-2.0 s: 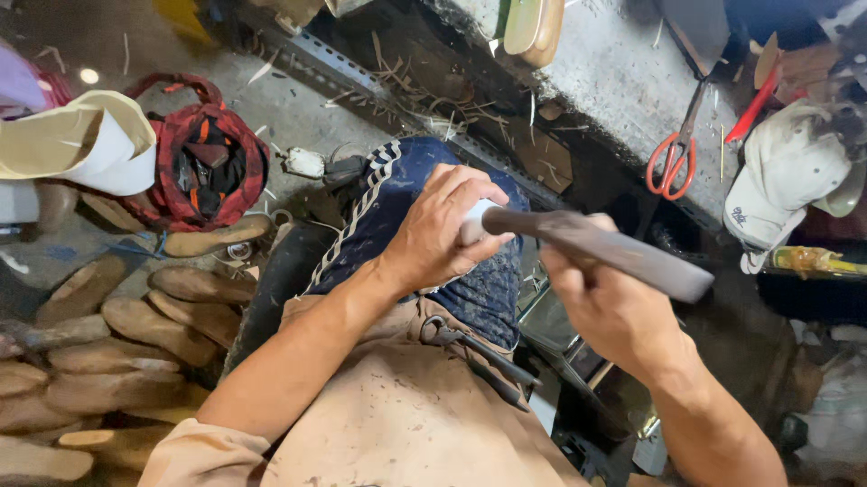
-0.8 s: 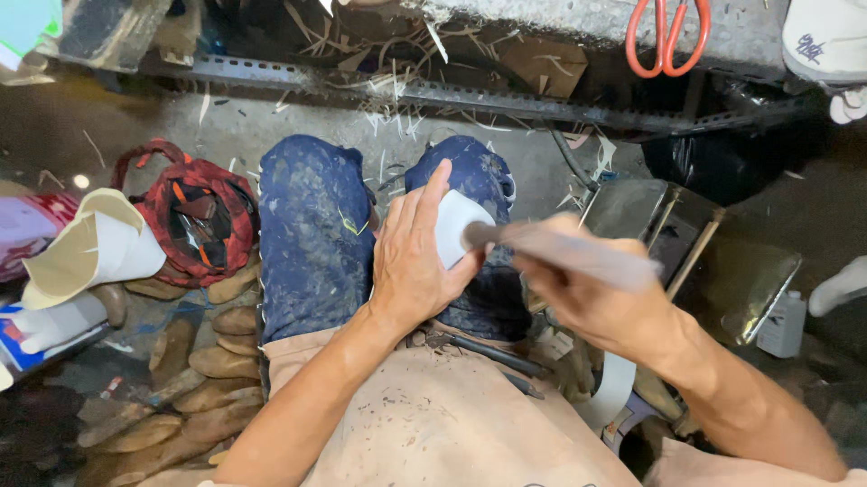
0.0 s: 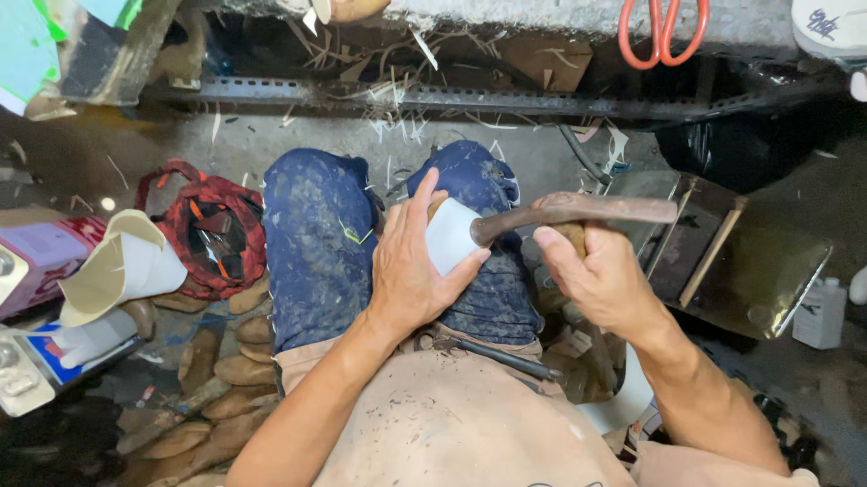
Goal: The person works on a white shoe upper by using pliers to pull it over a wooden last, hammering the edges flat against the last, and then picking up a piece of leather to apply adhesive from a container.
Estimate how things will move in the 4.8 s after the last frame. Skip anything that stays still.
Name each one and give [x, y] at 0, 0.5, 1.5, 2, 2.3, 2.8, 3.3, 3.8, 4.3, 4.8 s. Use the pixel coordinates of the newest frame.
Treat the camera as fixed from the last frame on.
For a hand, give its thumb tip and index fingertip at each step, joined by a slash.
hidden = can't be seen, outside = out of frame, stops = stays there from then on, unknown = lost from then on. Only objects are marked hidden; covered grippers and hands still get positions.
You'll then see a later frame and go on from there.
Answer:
white shoe upper on a wooden last: [448, 237] [426, 279] [348, 322] [322, 315] [313, 333] [430, 265] [422, 311] [381, 254] [372, 259] [336, 328]
cobbler's hammer with wooden handle: [572, 216] [587, 216] [518, 326] [453, 306] [537, 252] [606, 285] [641, 268] [811, 340] [596, 65] outside
left hand: [487, 265]/[435, 178] [463, 323]/[430, 234] [393, 358]/[344, 291] [326, 355]/[280, 285] [374, 368]/[288, 288] [486, 268]/[436, 196] [460, 335]/[418, 260] [422, 273]/[412, 235] [370, 295]/[357, 240] [309, 353]/[352, 284]
right hand: [544, 237]/[558, 284] [561, 232]/[565, 285] [473, 337]/[480, 323] [416, 319]/[424, 360] [515, 271]/[504, 259] [571, 291]/[561, 329] [602, 279]/[595, 267] outside/[825, 441] [575, 98]/[594, 41] [495, 306]/[519, 303]

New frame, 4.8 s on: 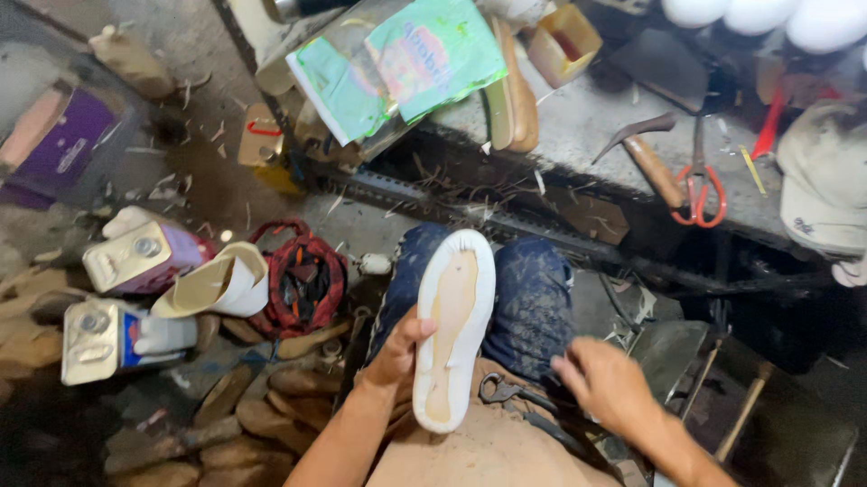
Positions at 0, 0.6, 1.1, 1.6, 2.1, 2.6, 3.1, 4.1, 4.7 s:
white shoe upper on a wooden last: [452, 329] [397, 260] [402, 252] [374, 241] [407, 247] [442, 249] [422, 257] [502, 291] [504, 296]
cobbler's hammer with wooden handle: [645, 152] [645, 152] [645, 152] [645, 152] [645, 152] [645, 152] [645, 152] [646, 297] [632, 286]
black metal pincer pliers: [531, 406] [477, 364] [453, 347] [628, 149] [498, 272] [512, 287] [683, 121] [714, 153] [714, 153]
left hand: [437, 335]/[467, 304] [398, 264]/[402, 232] [403, 261]/[402, 232] [356, 228]/[371, 223] [386, 250]/[413, 220] [440, 292]/[446, 235] [387, 228]/[436, 223] [573, 305]/[554, 290] [570, 309]/[553, 300]
right hand: [557, 371]/[576, 376] [478, 381]/[474, 396] [453, 355]/[444, 360] [649, 180]/[657, 171] [520, 296]/[494, 291] [520, 309]/[524, 341] [673, 149]/[702, 131] [613, 314]/[607, 291] [609, 307]/[591, 285]

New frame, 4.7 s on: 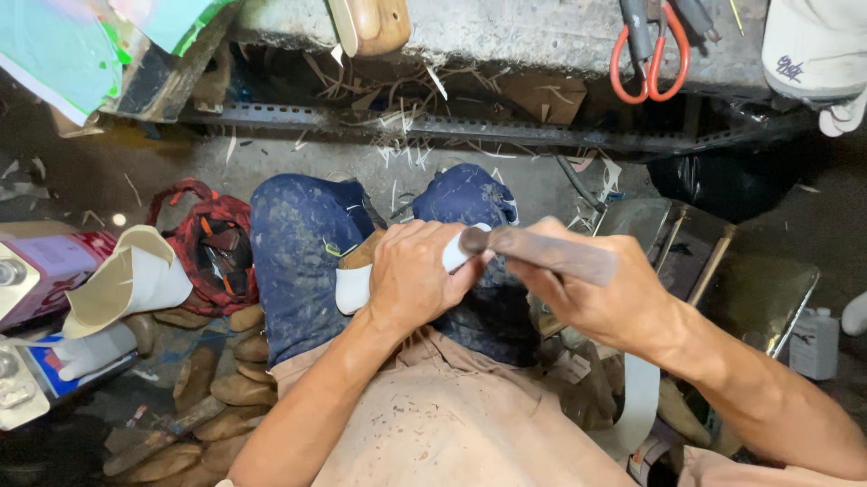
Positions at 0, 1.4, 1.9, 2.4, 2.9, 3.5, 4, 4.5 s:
white shoe upper on a wooden last: [404, 266] [434, 300] [424, 299] [419, 296] [411, 299] [403, 305] [398, 295] [438, 319]
cobbler's hammer with wooden handle: [542, 253] [611, 310] [548, 331] [560, 295] [577, 305] [517, 247] [486, 193] [473, 263]
left hand: [487, 265]/[466, 255] [472, 322]/[465, 283] [453, 317]/[447, 291] [442, 313]/[441, 284] [433, 317]/[436, 289] [418, 322]/[422, 293] [404, 271]/[411, 256] [461, 324]/[464, 305]
right hand: [521, 274]/[497, 247] [582, 325]/[568, 301] [535, 351]/[512, 296] [528, 303]/[518, 265] [547, 325]/[527, 292] [491, 268]/[471, 239] [476, 205]/[478, 221] [482, 299]/[483, 290]

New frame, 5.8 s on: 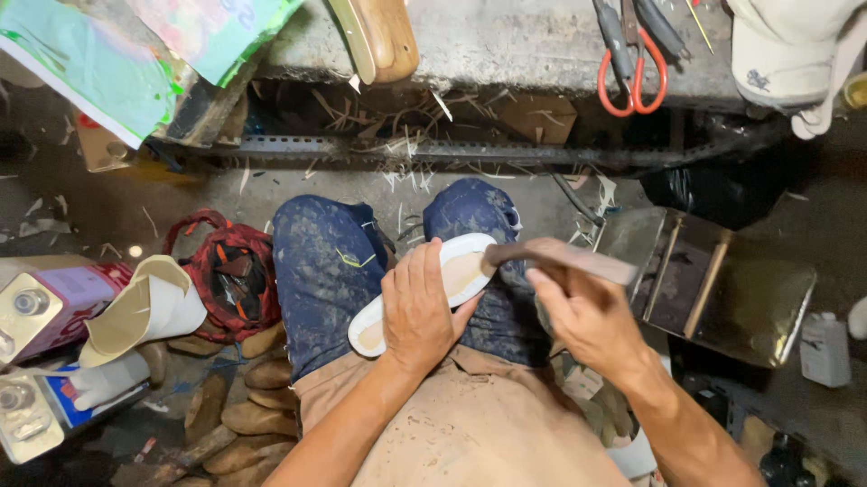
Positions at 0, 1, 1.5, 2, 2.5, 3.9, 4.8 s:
white shoe upper on a wooden last: [424, 292] [427, 293] [419, 270] [419, 278] [419, 287] [420, 288] [394, 305]
cobbler's hammer with wooden handle: [562, 261] [604, 262] [637, 274] [563, 292] [585, 275] [590, 294] [574, 273]
left hand: [484, 288]/[437, 242] [489, 302]/[453, 242] [474, 302]/[469, 232] [471, 308]/[475, 234] [368, 306]/[335, 271] [452, 307]/[429, 254] [423, 333]/[373, 266]
right hand: [534, 276]/[540, 257] [578, 274]/[567, 277] [580, 286]/[578, 286] [532, 300]/[545, 294] [572, 290]/[567, 278] [557, 302]/[548, 304] [561, 294]/[553, 301]

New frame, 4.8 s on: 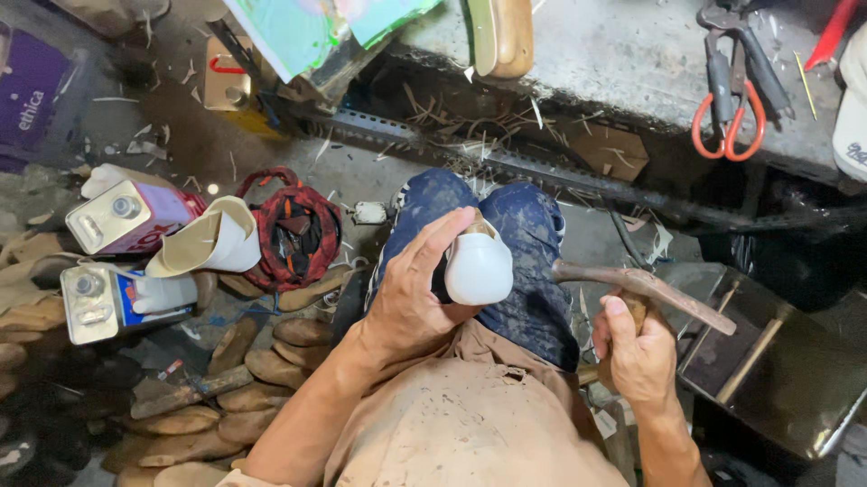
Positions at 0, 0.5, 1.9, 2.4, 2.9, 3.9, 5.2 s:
white shoe upper on a wooden last: [475, 264] [464, 263] [488, 235] [494, 242] [494, 245] [492, 241] [380, 87]
cobbler's hammer with wooden handle: [637, 291] [595, 318] [615, 268] [579, 188] [571, 251] [599, 216] [683, 86]
left hand: [493, 298]/[468, 223] [474, 305]/[449, 228] [469, 283]/[454, 240] [475, 287]/[469, 257] [473, 281]/[467, 252] [466, 283]/[458, 245] [346, 187]/[316, 143]
right hand: [619, 308]/[608, 314] [563, 341]/[561, 346] [588, 279]/[582, 317] [547, 214]/[557, 227] [541, 259]/[552, 269] [573, 221]/[588, 229] [546, 237]/[553, 210]

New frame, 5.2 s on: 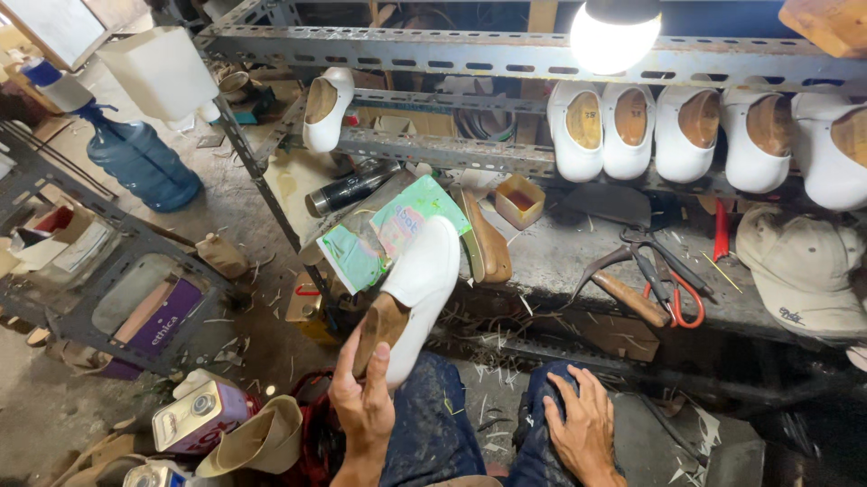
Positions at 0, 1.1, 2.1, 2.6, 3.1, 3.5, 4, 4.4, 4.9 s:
white shoe upper on a wooden last: [406, 298] [513, 126] [514, 138] stops
left hand: [381, 354]/[366, 330] [517, 141]/[494, 113] [299, 406]/[250, 381] unknown
right hand: [549, 408]/[550, 383] [560, 400]/[558, 381] [494, 455]/[497, 449] [501, 439]/[504, 434] [502, 441]/[502, 432] [506, 446]/[506, 435] [511, 452]/[509, 439] [508, 446]/[507, 435] [506, 447]/[506, 437]

